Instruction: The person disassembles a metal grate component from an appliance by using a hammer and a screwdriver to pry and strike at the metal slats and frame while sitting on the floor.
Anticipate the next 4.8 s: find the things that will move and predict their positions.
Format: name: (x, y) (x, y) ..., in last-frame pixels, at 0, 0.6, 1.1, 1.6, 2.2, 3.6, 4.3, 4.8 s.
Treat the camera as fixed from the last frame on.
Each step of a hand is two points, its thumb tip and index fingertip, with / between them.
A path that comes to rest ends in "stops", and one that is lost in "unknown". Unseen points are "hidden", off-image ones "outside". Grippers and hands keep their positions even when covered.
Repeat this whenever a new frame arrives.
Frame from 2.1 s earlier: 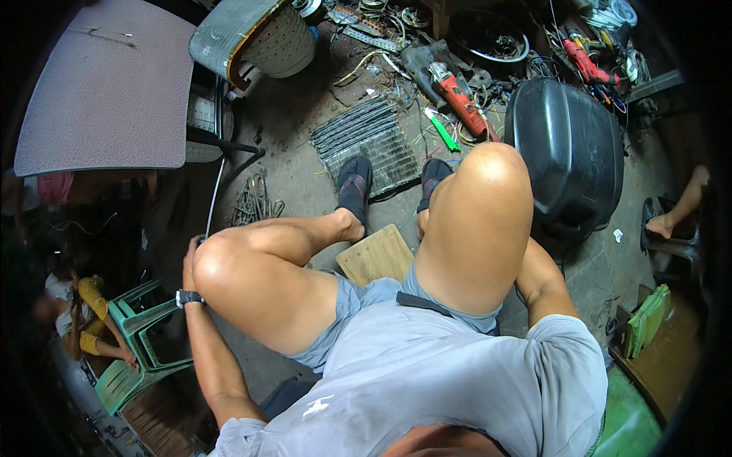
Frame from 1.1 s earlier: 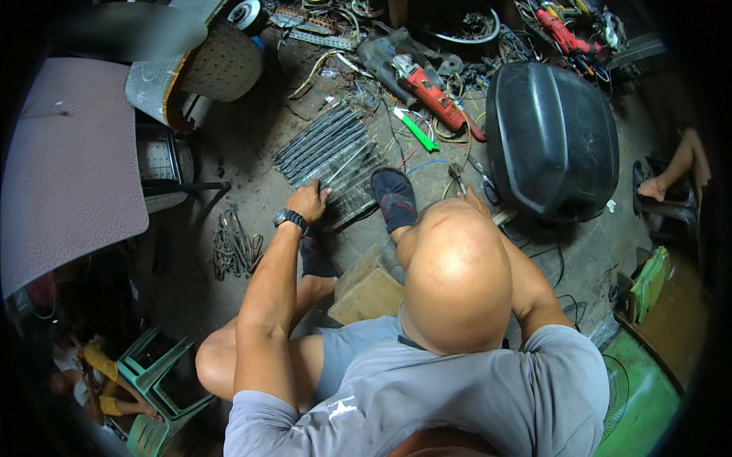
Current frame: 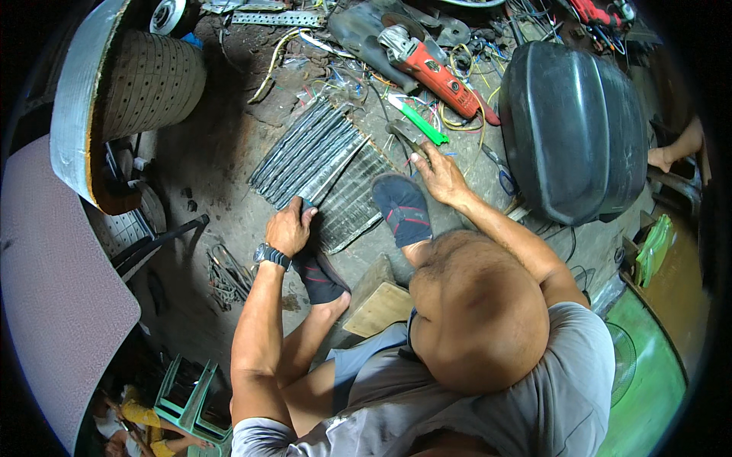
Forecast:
long blue-handled screwdriver: (332, 177) (328, 180) (331, 176) (322, 182) (322, 185) (308, 191) (304, 197) (303, 200)
small metal hammer: (413, 147) (397, 135) (395, 149) (379, 135) (380, 154) (360, 132) (341, 146) (353, 162)
left hand: (314, 208)/(299, 207) (313, 208)/(297, 207) (309, 206)/(294, 206) (303, 213)/(289, 212) (304, 214)/(290, 214) (289, 222)/(277, 219) (285, 229)/(274, 228) (284, 230)/(272, 228)
right hand: (413, 157)/(421, 149) (398, 145)/(406, 140) (392, 152)/(400, 146) (381, 145)/(389, 139) (381, 154)/(391, 146) (361, 154)/(372, 142) (354, 166)/(361, 154) (353, 166)/(363, 155)

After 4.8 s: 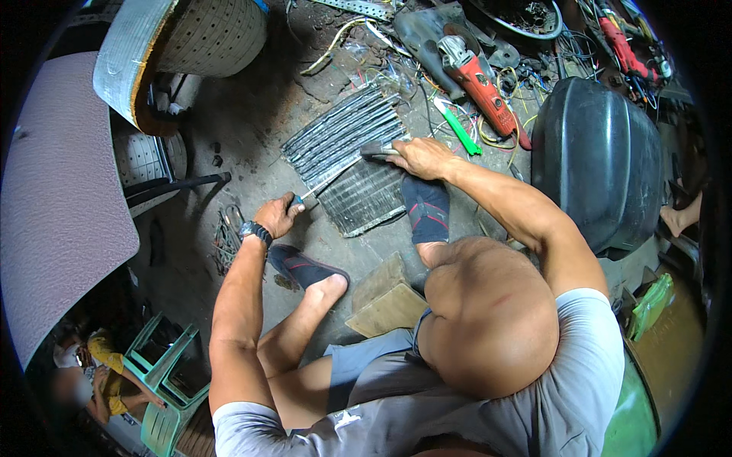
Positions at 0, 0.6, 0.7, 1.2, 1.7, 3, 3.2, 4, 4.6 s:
long blue-handled screwdriver: (327, 182) (313, 190) (319, 185) (311, 190) (306, 196) (299, 198) (299, 200) (291, 206) (290, 206)
small metal hammer: (387, 152) (360, 143) (382, 157) (360, 153) (348, 155) (337, 158) (343, 175) (333, 173) (329, 177)
left hand: (302, 206)/(290, 203) (293, 214)/(281, 212) (294, 212)/(282, 209) (286, 217)/(275, 213) (283, 219)/(273, 216) (274, 225)/(265, 220) (274, 228)/(265, 223) (268, 232)/(260, 228) (266, 230)/(258, 226)
right hand: (387, 156)/(397, 148) (372, 156)/(381, 148) (381, 161)/(390, 153) (368, 161)/(378, 152) (361, 167)/(368, 155) (344, 170)/(354, 159) (345, 179)/(354, 165) (338, 184)/(348, 172) (330, 184)/(340, 173)

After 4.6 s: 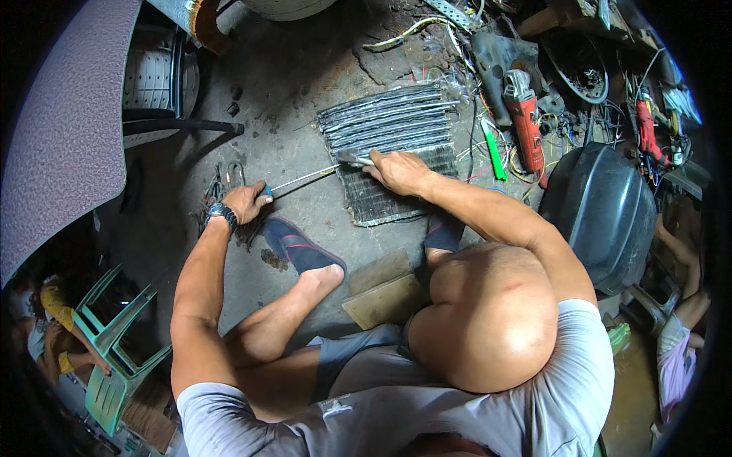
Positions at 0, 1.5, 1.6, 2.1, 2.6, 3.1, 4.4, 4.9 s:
long blue-handled screwdriver: (300, 179) (357, 176) (366, 173) (397, 161) (394, 160) (394, 162) (370, 161) (368, 164)
small metal hammer: (363, 161) (488, 159) (489, 161) (476, 181) (478, 159) (473, 156) (461, 136) (447, 163)
left hand: (269, 200)/(259, 193) (323, 201)/(311, 191) (335, 197)/(321, 189) (373, 180)/(353, 173) (367, 178)/(347, 174) (371, 177)/(350, 171) (345, 178)/(327, 172) (340, 181)/(323, 175)
right hand: (362, 169)/(374, 160) (483, 168)/(488, 169) (483, 171)/(488, 172) (474, 189)/(476, 189) (478, 171)/(482, 165) (473, 162)/(477, 161) (453, 161)/(457, 151) (450, 169)/(456, 159)

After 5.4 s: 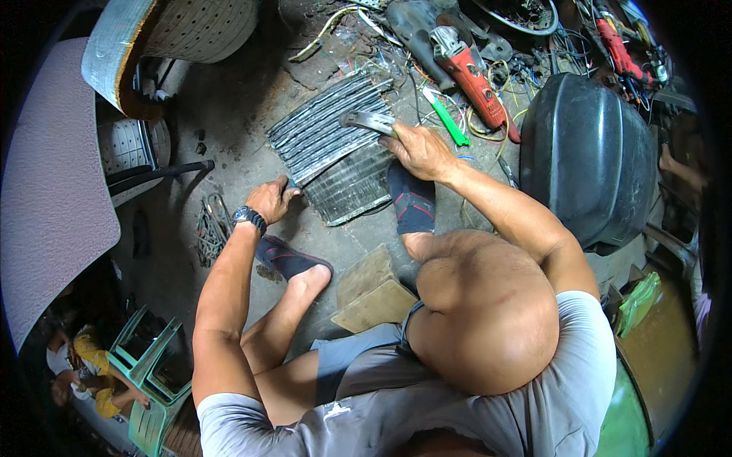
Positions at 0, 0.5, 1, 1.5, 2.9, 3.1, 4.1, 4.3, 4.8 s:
long blue-handled screwdriver: (319, 170) (318, 170) (309, 177) (310, 176) (292, 186) (290, 187) (277, 194) stops
small metal hammer: (377, 125) (384, 140) (356, 132) (372, 148) (345, 156) (343, 162) (320, 165) (307, 161) (325, 175)
left hand: (298, 187)/(283, 187) (292, 192)/(278, 190) (286, 198)/(273, 197) (283, 198)/(271, 196) (269, 207)/(259, 203) (267, 211)/(257, 207) unknown
right hand: (387, 146)/(398, 137) (385, 147)/(395, 137) (369, 148)/(380, 138) (372, 151)/(384, 141) (354, 159)/(363, 145) (349, 166)/(360, 153) (324, 170)/(334, 155) (320, 172)/(330, 159) (327, 177)/(337, 164)

